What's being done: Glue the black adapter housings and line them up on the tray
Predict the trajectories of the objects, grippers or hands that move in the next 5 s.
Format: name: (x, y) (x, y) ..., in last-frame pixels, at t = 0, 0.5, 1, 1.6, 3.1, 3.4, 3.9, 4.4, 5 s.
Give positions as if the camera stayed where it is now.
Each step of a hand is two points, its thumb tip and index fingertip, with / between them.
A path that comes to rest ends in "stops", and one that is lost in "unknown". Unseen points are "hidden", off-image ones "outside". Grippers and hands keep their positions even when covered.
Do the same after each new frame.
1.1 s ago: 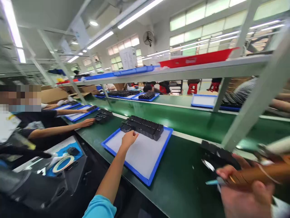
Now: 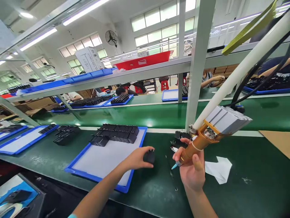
gold glue dispenser gun: (205, 137) (205, 140) (205, 138) (204, 138) (193, 139) (194, 139) (196, 137) (203, 138) (205, 138)
black adapter housing: (149, 157) (149, 171) (150, 172) (154, 173) (162, 174) (162, 173) (156, 174) (154, 174) (155, 177)
left hand: (152, 167)/(155, 149) (153, 170)/(153, 160) (153, 175)/(152, 161) (158, 181)/(152, 166) (165, 178)/(163, 164) (166, 176)/(164, 162) (159, 179)/(158, 166) (157, 172)/(161, 166) (158, 176)/(161, 170)
right hand: (195, 153)/(190, 143) (193, 154)/(189, 144) (193, 153)/(189, 144) (188, 152)/(188, 143) (175, 155)/(173, 140) (176, 156)/(172, 146) (183, 154)/(178, 138) (193, 152)/(189, 139) (191, 151)/(188, 142)

